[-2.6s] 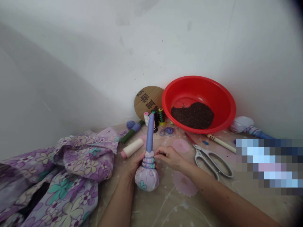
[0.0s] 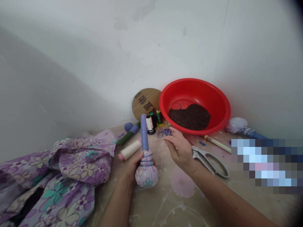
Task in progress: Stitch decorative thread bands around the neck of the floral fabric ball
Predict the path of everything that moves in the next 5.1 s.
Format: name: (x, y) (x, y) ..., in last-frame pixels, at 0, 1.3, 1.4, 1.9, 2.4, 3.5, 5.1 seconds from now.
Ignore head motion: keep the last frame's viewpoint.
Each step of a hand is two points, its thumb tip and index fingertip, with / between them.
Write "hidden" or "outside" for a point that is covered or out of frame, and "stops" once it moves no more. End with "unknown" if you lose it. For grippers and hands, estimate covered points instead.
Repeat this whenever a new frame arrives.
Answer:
sewing needle with thread: (164, 139) (149, 154) (149, 153) (150, 154) stops
right hand: (168, 141)/(162, 140) (153, 158)/(147, 154) (153, 158)/(147, 154) (154, 157)/(148, 154) (157, 155)/(150, 155) (153, 157)/(152, 161) (154, 154)/(152, 155)

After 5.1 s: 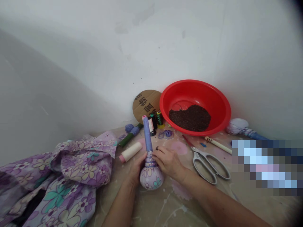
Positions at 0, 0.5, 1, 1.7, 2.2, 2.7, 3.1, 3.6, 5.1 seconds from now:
sewing needle with thread: (152, 154) (153, 153) (152, 151) (169, 136) (165, 135) (158, 147) (154, 152) (151, 156) (152, 157)
right hand: (155, 155)/(153, 156) (157, 155)/(153, 158) (156, 154)/(153, 157) (173, 139)/(169, 139) (168, 140)/(163, 138) (160, 149)/(156, 150) (156, 153)/(153, 155) (156, 158)/(150, 157) (156, 159)/(151, 157)

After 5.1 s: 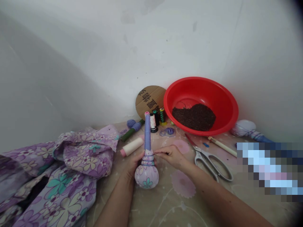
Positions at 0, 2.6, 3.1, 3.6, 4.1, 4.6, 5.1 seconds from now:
sewing needle with thread: (153, 153) (154, 151) (153, 150) (169, 137) (179, 130) (192, 122) (160, 143)
right hand: (157, 155)/(152, 153) (157, 151)/(154, 153) (158, 152)/(154, 155) (172, 140)/(168, 138) (183, 135)/(179, 134) (196, 127)/(192, 123) (163, 145)/(158, 145)

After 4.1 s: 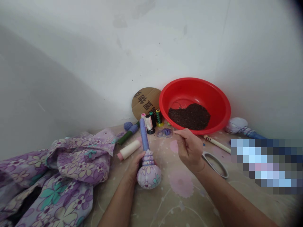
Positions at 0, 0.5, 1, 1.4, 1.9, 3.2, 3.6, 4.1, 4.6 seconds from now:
floral fabric ball with purple handle: (149, 168) (148, 169) (147, 171) (145, 171) (145, 171) (145, 172) (145, 173) stops
sewing needle with thread: (173, 131) (186, 122) (156, 144) (151, 154) (151, 155) (152, 156) stops
left hand: (147, 152)/(150, 155) (146, 153)/(150, 154) (147, 157)/(149, 157) (145, 155)/(147, 158) (145, 156)/(146, 154) (146, 156)/(149, 159) (145, 158)/(150, 160) stops
right hand: (178, 136)/(173, 135) (190, 127)/(186, 124) (159, 146)/(155, 147) (154, 157)/(150, 157) (154, 158)/(149, 156) (154, 159)/(150, 157) (153, 158)/(150, 159) (154, 157)/(153, 160) (153, 158)/(154, 161)

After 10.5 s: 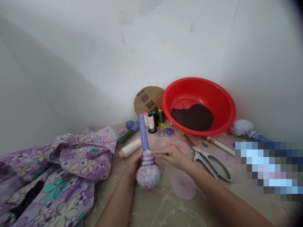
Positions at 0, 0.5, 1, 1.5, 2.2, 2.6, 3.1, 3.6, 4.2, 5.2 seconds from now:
sewing needle with thread: (152, 152) (152, 153) (153, 154) (153, 154) (154, 155) (153, 154) (155, 151) (155, 150) (177, 126) (163, 139)
left hand: (145, 151)/(150, 155) (146, 152)/(151, 154) (146, 153)/(152, 153) (147, 154)/(152, 153) (148, 154)/(150, 158) (149, 153)/(151, 157) (152, 151)/(154, 151) (156, 153)/(157, 151) (150, 153)/(155, 155) (146, 154)/(154, 155)
right hand: (156, 156)/(151, 152) (157, 157)/(151, 153) (156, 157)/(150, 155) (156, 155)/(152, 155) (154, 156)/(154, 160) (155, 156)/(154, 157) (158, 153)/(154, 153) (158, 152)/(155, 156) (181, 130)/(178, 128) (165, 141)/(161, 141)

